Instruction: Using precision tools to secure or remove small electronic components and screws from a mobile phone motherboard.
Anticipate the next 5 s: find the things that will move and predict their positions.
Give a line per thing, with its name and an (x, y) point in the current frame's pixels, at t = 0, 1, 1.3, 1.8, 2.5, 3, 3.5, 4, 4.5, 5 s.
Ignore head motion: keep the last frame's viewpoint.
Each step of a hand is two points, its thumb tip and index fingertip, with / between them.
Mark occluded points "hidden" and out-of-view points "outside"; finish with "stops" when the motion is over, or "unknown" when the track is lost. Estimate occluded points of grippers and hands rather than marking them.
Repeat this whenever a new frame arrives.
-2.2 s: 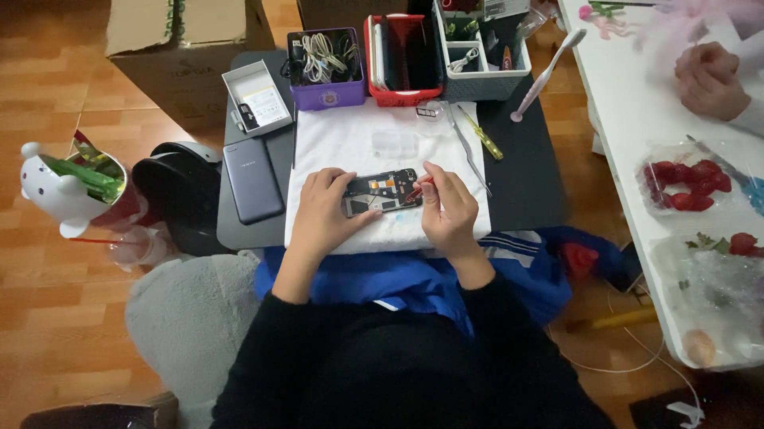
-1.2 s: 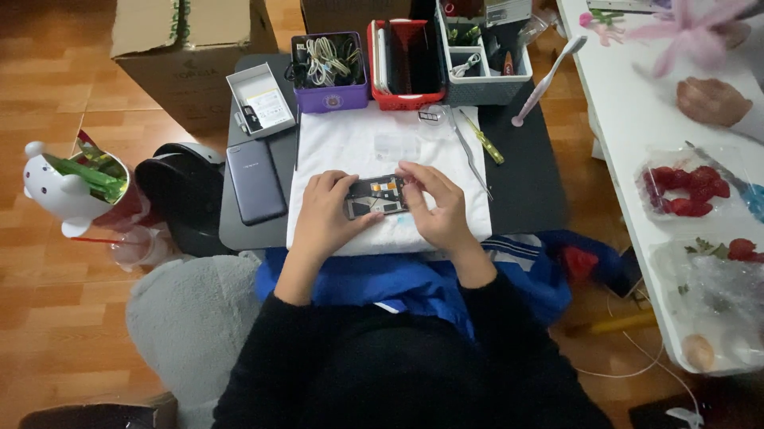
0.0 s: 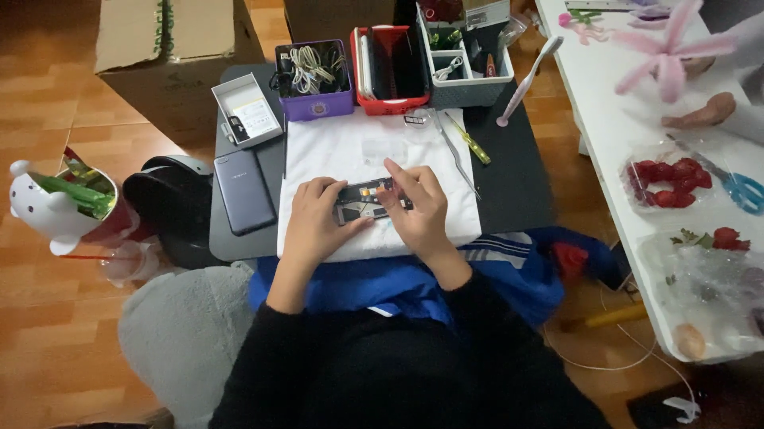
red precision screwdriver: (396, 191) (395, 191) (395, 187) (394, 187) (404, 180) (409, 172) (430, 178) (438, 181) stops
left hand: (367, 223)/(346, 184) (368, 223)/(345, 185) (367, 224)/(345, 185) (367, 223)/(346, 184) (367, 222)/(345, 184) (367, 222)/(345, 185) (367, 222)/(345, 185) (361, 171)/(360, 152) (273, 171)/(261, 150) (242, 142)/(223, 123)
right hand: (383, 187)/(389, 159) (384, 189)/(383, 164) (397, 184)/(387, 163) (387, 186)/(385, 159) (406, 179)/(397, 151) (396, 180)/(405, 146) (433, 171)/(448, 146) (445, 172)/(457, 150) stops

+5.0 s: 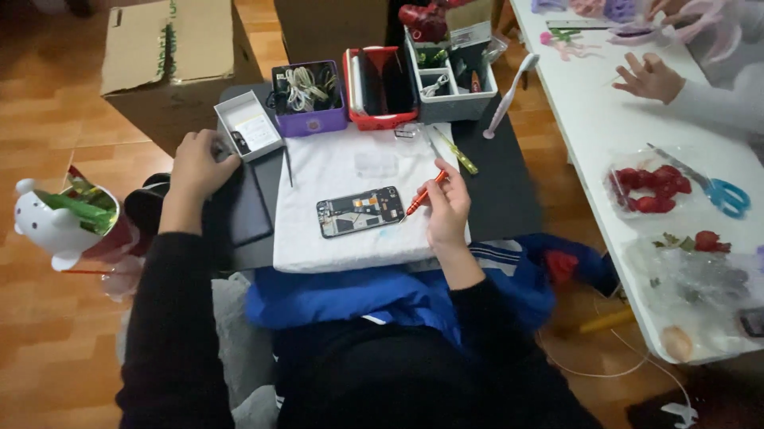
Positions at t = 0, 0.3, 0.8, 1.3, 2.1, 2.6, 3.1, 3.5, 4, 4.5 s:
red precision screwdriver: (426, 193) (425, 192) (429, 192) (430, 194) (430, 193) (430, 193) (431, 193) (414, 202) (389, 203) (376, 160)
small silver cylindrical magnet: (221, 145) (220, 153) (334, 202) (385, 216) (378, 185) (376, 185) (375, 184) (378, 191) (349, 198) (236, 154)
left hand: (240, 155)/(221, 138) (229, 155)/(223, 145) (329, 211)/(339, 191) (384, 227)/(389, 212) (370, 192)/(381, 179) (370, 191)/(381, 178) (368, 190)/(379, 175) (380, 204)/(378, 180) (352, 210)/(342, 190) (247, 160)/(241, 151)
right hand: (431, 182)/(441, 161) (430, 182)/(437, 160) (435, 182)/(443, 161) (438, 181)/(445, 162) (437, 180)/(445, 160) (436, 181)/(444, 161) (435, 180)/(443, 160) (384, 204)/(388, 194) (363, 201)/(364, 200) (358, 159)/(370, 161)

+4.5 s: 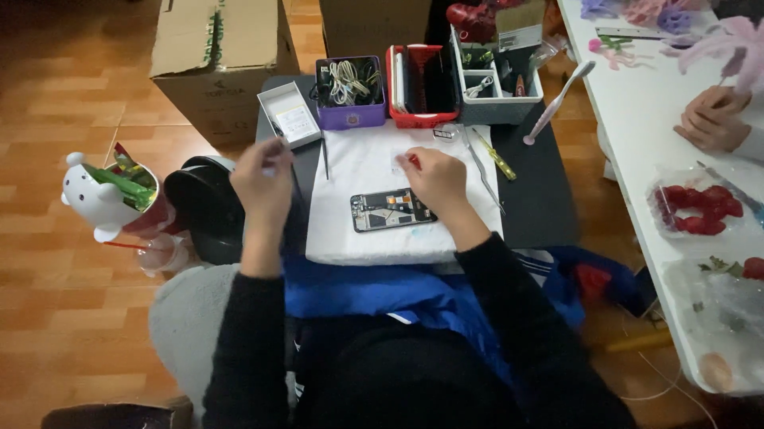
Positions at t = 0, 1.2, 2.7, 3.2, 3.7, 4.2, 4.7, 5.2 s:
red precision screwdriver: (413, 160) (447, 190) (423, 183) (419, 184) stops
left hand: (289, 151)/(285, 141) (393, 228)/(377, 186) stops
right hand: (396, 157)/(407, 160) (452, 169)/(443, 193) (410, 177)/(411, 158) (411, 171)/(404, 160) (417, 170)/(403, 156) (414, 169)/(400, 152) (414, 166)/(395, 152) (402, 180)/(403, 153)

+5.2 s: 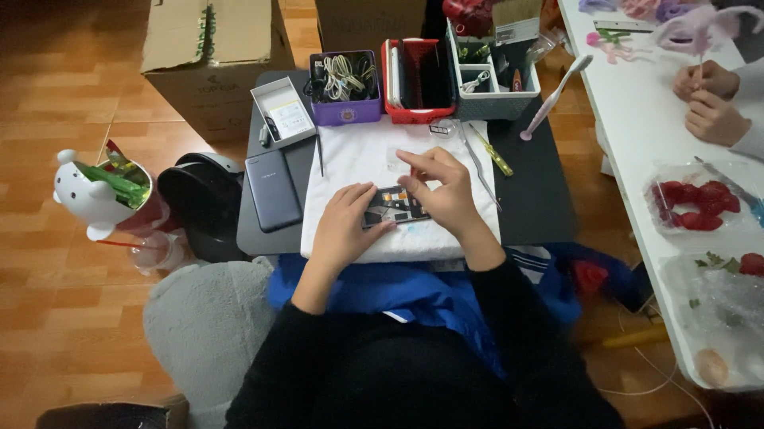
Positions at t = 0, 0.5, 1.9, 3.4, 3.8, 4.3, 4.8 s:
red precision screwdriver: (412, 179) (417, 180) (432, 181) (418, 192) (407, 164) (451, 162) (464, 167)
small silver cylindrical magnet: (264, 135) (264, 135) (264, 139) (399, 192) (302, 155) (262, 135) (267, 138)
left hand: (390, 226)/(375, 189) (273, 158)/(272, 143) (271, 154)/(270, 138) (400, 200)/(399, 188) (302, 168)/(301, 159) (260, 144)/(256, 145) (378, 219)/(373, 194)
right hand: (398, 177)/(399, 151) (418, 174)/(406, 155) (435, 181)/(447, 152) (403, 197)/(405, 199) (398, 164)/(401, 165) (443, 154)/(441, 165) (455, 160)/(444, 167)

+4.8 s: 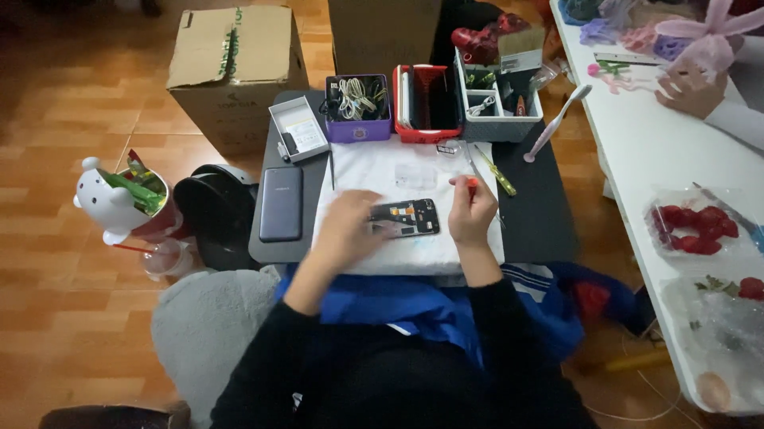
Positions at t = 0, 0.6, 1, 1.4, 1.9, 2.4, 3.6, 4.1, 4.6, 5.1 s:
red precision screwdriver: (470, 185) (467, 199) (463, 203) (462, 203) (464, 203) (460, 203) (463, 201) (472, 198) (466, 200) (463, 202)
left hand: (386, 232)/(381, 208) (406, 241)/(395, 206) (407, 239)/(392, 205) (407, 239)/(392, 205) (406, 239)/(391, 205) (408, 240)/(392, 206) (405, 242)/(392, 205) (404, 244)/(398, 208) stops
right hand: (462, 178)/(450, 184) (485, 183)/(458, 196) (478, 184)/(456, 205) (475, 184)/(454, 205) (479, 183)/(455, 204) (471, 184)/(451, 204) (479, 183)/(456, 199) (494, 185)/(467, 197) (482, 188)/(459, 198) (475, 190)/(454, 200)

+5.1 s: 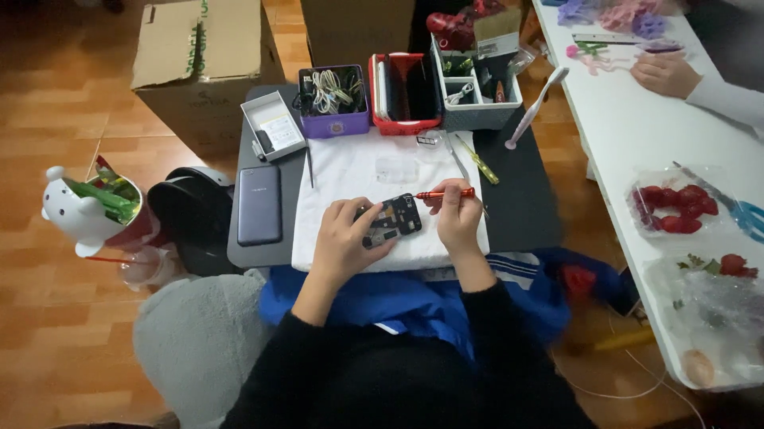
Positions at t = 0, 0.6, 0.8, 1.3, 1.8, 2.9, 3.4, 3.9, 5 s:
red precision screwdriver: (444, 194) (408, 175) (407, 173) (404, 178) (408, 177) (414, 175) (415, 173) (416, 171) (424, 173)
right hand: (456, 182)/(436, 193) (394, 182)/(395, 171) (395, 180)/(390, 164) (401, 163)/(389, 151) (414, 167)/(408, 147) (418, 171)/(421, 144) (419, 169)/(422, 144) (409, 169)/(422, 143) (429, 166)/(439, 144)

